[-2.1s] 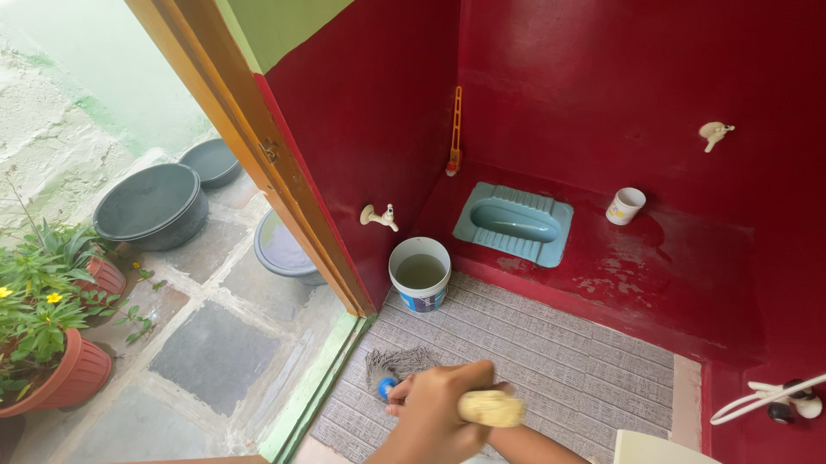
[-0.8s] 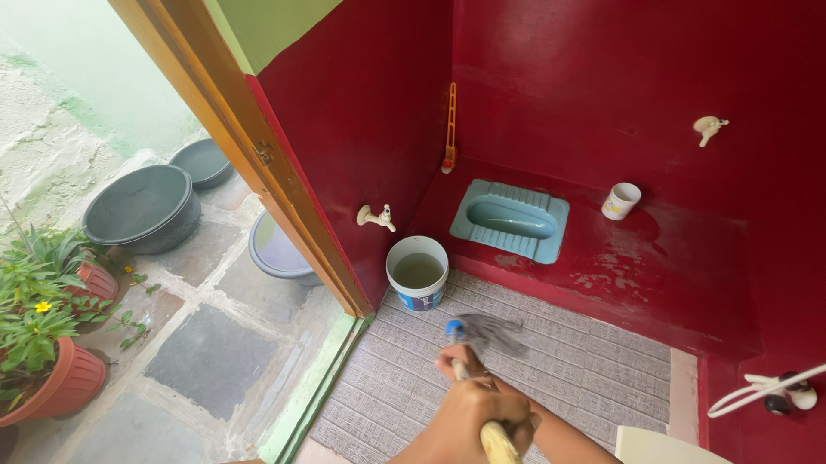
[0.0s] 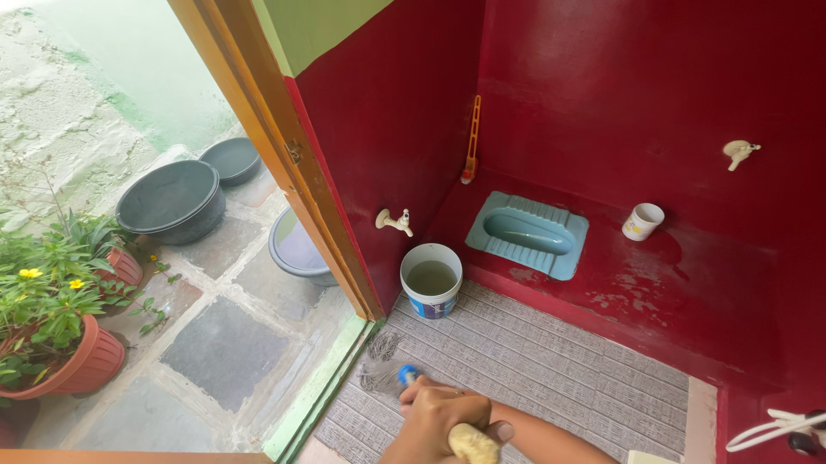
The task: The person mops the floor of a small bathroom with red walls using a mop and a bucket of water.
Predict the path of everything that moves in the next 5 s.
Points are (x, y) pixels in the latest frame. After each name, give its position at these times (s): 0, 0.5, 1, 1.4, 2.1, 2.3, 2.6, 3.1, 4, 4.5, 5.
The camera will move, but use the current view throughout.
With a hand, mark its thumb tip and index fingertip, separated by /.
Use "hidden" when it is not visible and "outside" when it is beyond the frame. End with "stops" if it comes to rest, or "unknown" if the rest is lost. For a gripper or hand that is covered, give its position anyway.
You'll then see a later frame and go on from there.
string mop with wooden handle: (419, 391) (528, 386) (510, 378) (427, 410) (451, 397) (492, 403) (501, 413) (437, 429) (465, 393) (486, 387) (428, 405)
left hand: (504, 429)/(467, 431) (514, 391)/(493, 408) (511, 389)/(487, 406) (542, 416)/(519, 420) (433, 366)/(418, 387) (463, 355)/(453, 376) (485, 370)/(469, 395) (555, 455)/(535, 450) (451, 380)/(431, 398) (478, 387)/(455, 406) (544, 411)/(508, 421)
right hand: (408, 416)/(411, 409) (502, 381)/(512, 388) (475, 379)/(478, 381) (394, 423)/(401, 415) (449, 399)/(458, 403) (489, 401)/(495, 407) (498, 415)/(504, 419) (403, 436)/(411, 425) (459, 390)/(466, 393) (474, 386)/(484, 392) (396, 419)/(400, 409)

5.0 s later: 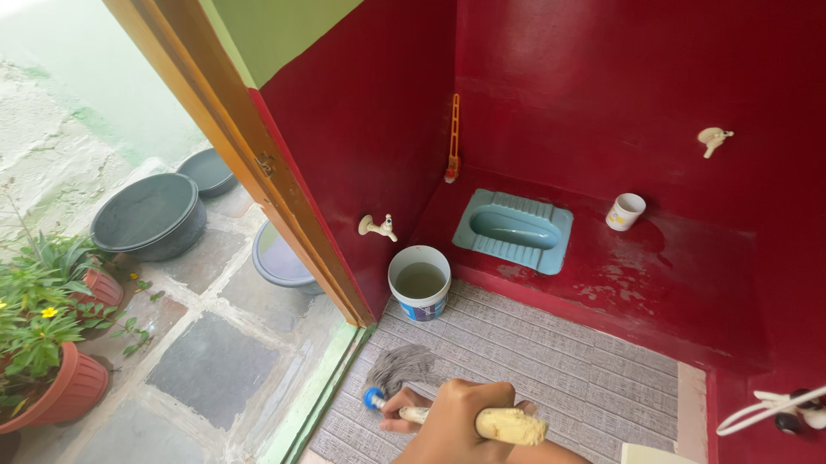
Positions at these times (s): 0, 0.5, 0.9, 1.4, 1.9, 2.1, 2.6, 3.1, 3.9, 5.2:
string mop with wooden handle: (416, 414) (438, 383) (505, 377) (475, 380) (411, 432) (403, 425) (433, 376) (461, 387) (407, 418) (424, 395)
left hand: (530, 418)/(493, 430) (496, 418)/(466, 431) (522, 414)/(490, 427) (510, 423)/(472, 431) (525, 446)/(491, 427) (492, 428)/(467, 418) (423, 333)/(403, 361) (440, 352)/(420, 378) (497, 431)/(479, 427) (499, 433)/(489, 434)
right hand: (387, 427)/(390, 416) (419, 387)/(431, 387) (483, 368)/(495, 378) (449, 380)/(461, 383) (383, 446)/(391, 433) (381, 442)/(388, 429) (431, 375)/(434, 376) (453, 384)/(462, 384) (386, 429)/(393, 418) (406, 409)/(412, 402)

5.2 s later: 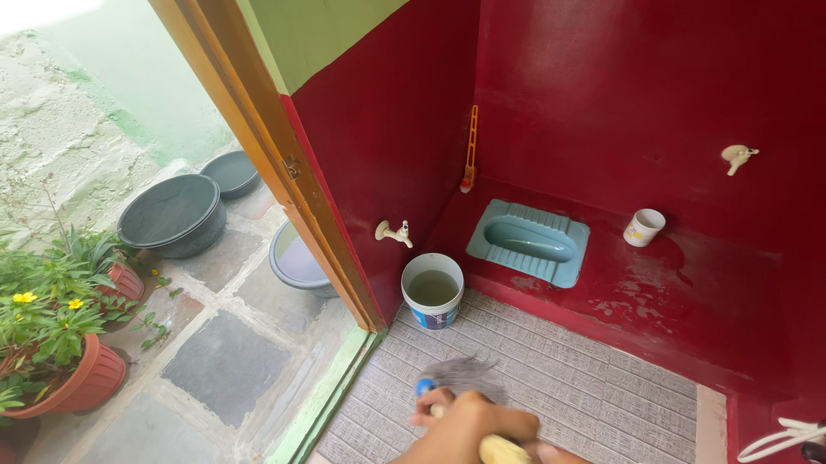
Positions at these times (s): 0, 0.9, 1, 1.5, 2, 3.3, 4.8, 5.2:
string mop with wooden handle: (440, 409) (449, 412) (472, 405) (505, 403) (459, 436) (482, 384) (491, 388) (490, 384)
left hand: (520, 454)/(510, 454) (441, 394)/(414, 412) (467, 385)/(444, 401) (527, 399)/(503, 419) (567, 463)/(559, 458) (494, 394)/(475, 410) (484, 377)/(466, 400) (510, 370)/(494, 385)
right hand: (419, 422)/(425, 414) (443, 409)/(443, 408) (462, 399)/(465, 400) (473, 397)/(477, 392) (427, 438)/(432, 426) (453, 388)/(453, 382) (477, 384)/(485, 385) (437, 392)/(442, 392)

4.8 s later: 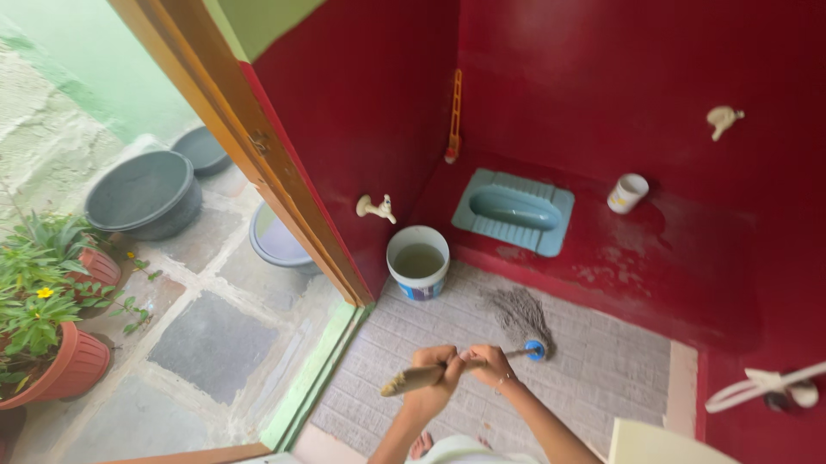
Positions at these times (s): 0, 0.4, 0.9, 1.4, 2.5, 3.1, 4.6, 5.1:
string mop with wooden handle: (475, 362) (473, 360) (428, 323) (469, 309) (425, 307) (463, 337) (512, 327) (468, 321)
left hand: (466, 354)/(449, 376) (490, 348)/(474, 363) (469, 261)/(460, 284) (472, 261)/(463, 288) (449, 247)/(445, 271) (425, 262)/(422, 286) (511, 288)/(486, 312) (496, 311)/(486, 324)
right hand: (462, 358)/(470, 358) (421, 368)/(427, 368) (400, 348)/(401, 339) (465, 317)/(468, 318) (394, 349)/(400, 349) (455, 330)/(460, 336) (507, 313)/(512, 321) (422, 342)/(432, 335)

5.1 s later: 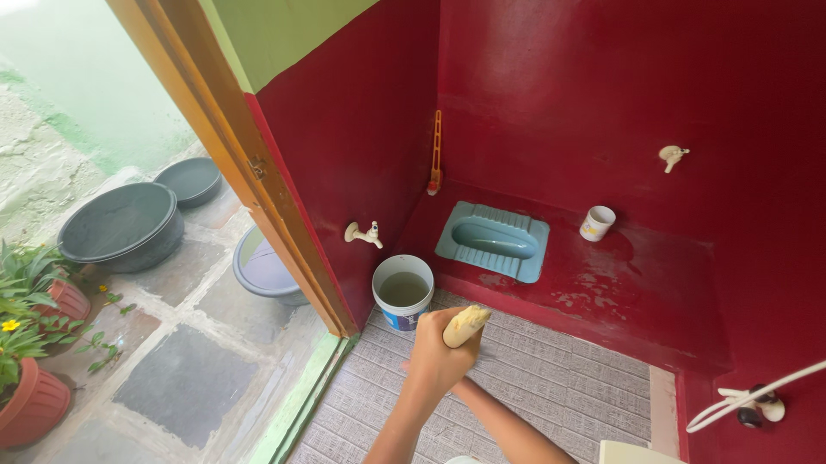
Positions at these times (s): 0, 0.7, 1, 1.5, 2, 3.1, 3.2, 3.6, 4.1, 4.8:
string mop with wooden handle: (452, 338) (428, 347) (464, 343) (471, 336) (397, 320) (472, 310) (483, 308) (502, 320) (511, 325) (447, 329)
left hand: (478, 322)/(469, 335) (474, 307)/(459, 330) (476, 317)/(451, 341) (482, 294)/(456, 321) (465, 226)/(462, 228) (494, 283)/(492, 293) (502, 294)/(501, 297) (518, 329)/(503, 341) (519, 341)/(507, 352) (443, 340)/(441, 338)
right hand: (407, 364)/(416, 357) (408, 360)/(411, 343) (460, 341)/(464, 341) (452, 342)/(454, 338) (366, 333)/(381, 345) (481, 279)/(488, 252) (473, 280)/(486, 249) (497, 251)/(496, 255) (520, 251)/(537, 275) (480, 249)/(489, 269)

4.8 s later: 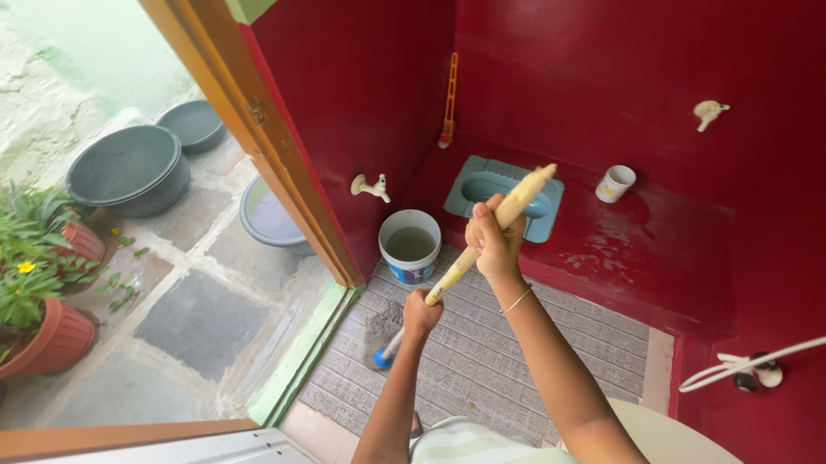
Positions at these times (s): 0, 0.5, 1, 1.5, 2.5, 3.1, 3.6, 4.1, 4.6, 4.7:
string mop with wooden handle: (441, 286) (438, 312) (488, 316) (469, 296) (505, 321) (456, 288) (432, 276) (414, 270) (407, 272) (405, 272)
left hand: (439, 297)/(437, 294) (431, 301)/(426, 311) (496, 306)/(501, 312) (468, 303)/(469, 296) (516, 329)/(514, 326) (459, 300)/(456, 300) (436, 252)/(426, 230) (456, 183)/(449, 181) (444, 186)/(424, 209) (440, 187)/(419, 209)
right hand: (478, 205)/(487, 226) (487, 270)/(490, 282) (458, 311)/(479, 323) (530, 245)/(533, 265) (507, 286)/(520, 309) (476, 210)/(489, 233) (434, 195)/(448, 215) (401, 222)/(408, 230) (392, 247)/(394, 239) (390, 254)/(390, 243)

